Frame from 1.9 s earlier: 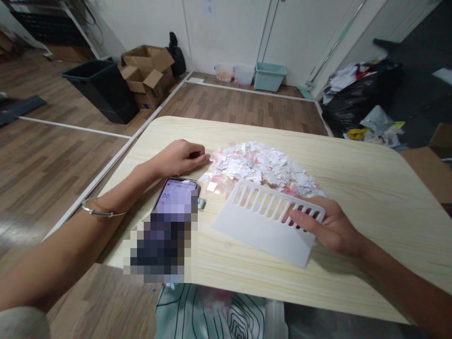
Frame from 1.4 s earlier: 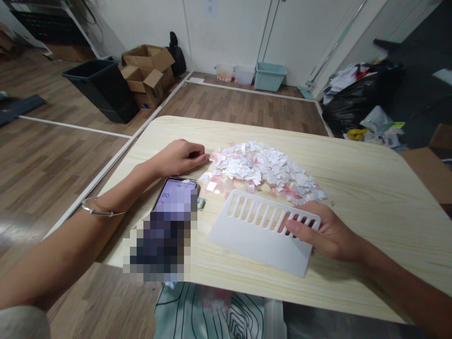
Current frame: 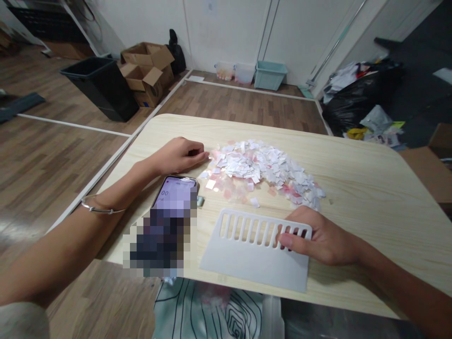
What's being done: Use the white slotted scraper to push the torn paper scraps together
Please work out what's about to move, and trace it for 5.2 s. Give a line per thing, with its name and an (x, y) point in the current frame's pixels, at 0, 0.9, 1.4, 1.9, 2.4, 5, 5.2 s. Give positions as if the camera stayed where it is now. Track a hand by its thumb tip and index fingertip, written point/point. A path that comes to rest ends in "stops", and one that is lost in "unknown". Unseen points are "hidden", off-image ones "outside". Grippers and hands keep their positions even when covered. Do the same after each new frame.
white slotted plastic scraper: (258, 248) (255, 254) (260, 250) (262, 247) (264, 244) (287, 211) (285, 211)
left hand: (208, 156)/(193, 162) (208, 156)/(192, 162) (208, 156)/(192, 162) (206, 156)/(191, 161) (207, 157)/(191, 161) (190, 133)/(159, 137) (191, 161)/(167, 143)
right hand: (277, 239)/(295, 256) (273, 245)/(287, 259) (280, 237)/(298, 252) (284, 238)/(315, 249) (284, 234)/(307, 255) (306, 204)/(311, 226) (300, 202)/(306, 223)

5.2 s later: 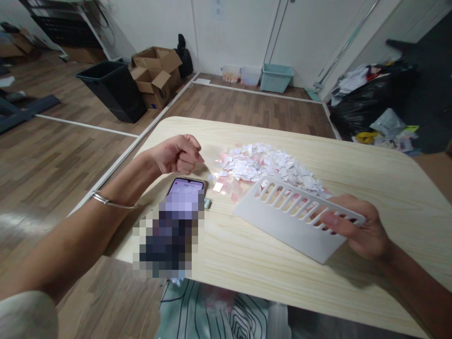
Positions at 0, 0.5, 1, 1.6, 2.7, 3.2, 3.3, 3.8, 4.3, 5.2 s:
white slotted plastic scraper: (295, 218) (294, 220) (287, 218) (284, 225) (292, 215) (280, 226) (277, 223) (276, 229) (283, 240) (277, 248)
left hand: (201, 164)/(178, 146) (199, 136)/(179, 144) (218, 135)/(204, 144) (219, 145)/(210, 152) (221, 149)/(210, 157) stops
right hand: (311, 209)/(317, 230) (316, 213)/(316, 234) (308, 210)/(305, 226) (301, 212)/(296, 228) (312, 207)/(302, 220) (295, 211)/(292, 229) (296, 209)/(292, 225) (295, 219)/(295, 234) (306, 217)/(301, 236) (300, 235)/(301, 257)

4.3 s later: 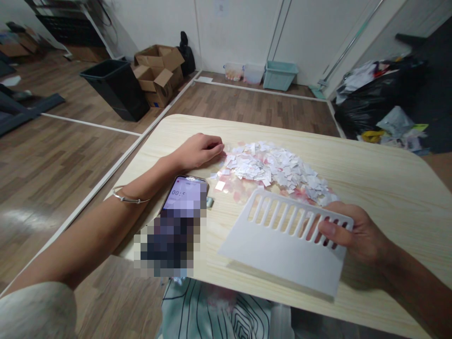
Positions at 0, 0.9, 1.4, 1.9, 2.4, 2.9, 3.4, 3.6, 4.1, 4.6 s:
white slotted plastic scraper: (287, 241) (282, 249) (281, 266) (309, 232) (335, 201) (335, 207) (339, 211) (336, 212) (330, 204) (317, 217)
right hand: (312, 218)/(306, 237) (306, 237)/(306, 259) (305, 260)/(306, 275) unknown

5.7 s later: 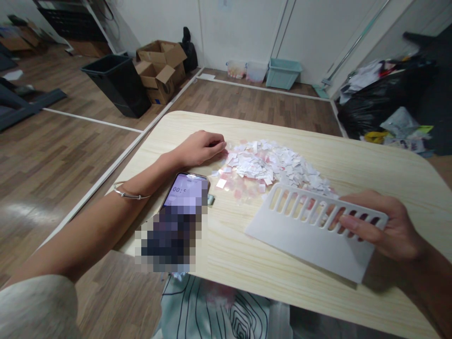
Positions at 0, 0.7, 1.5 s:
white slotted plastic scraper: (318, 223) (299, 229) (290, 237)

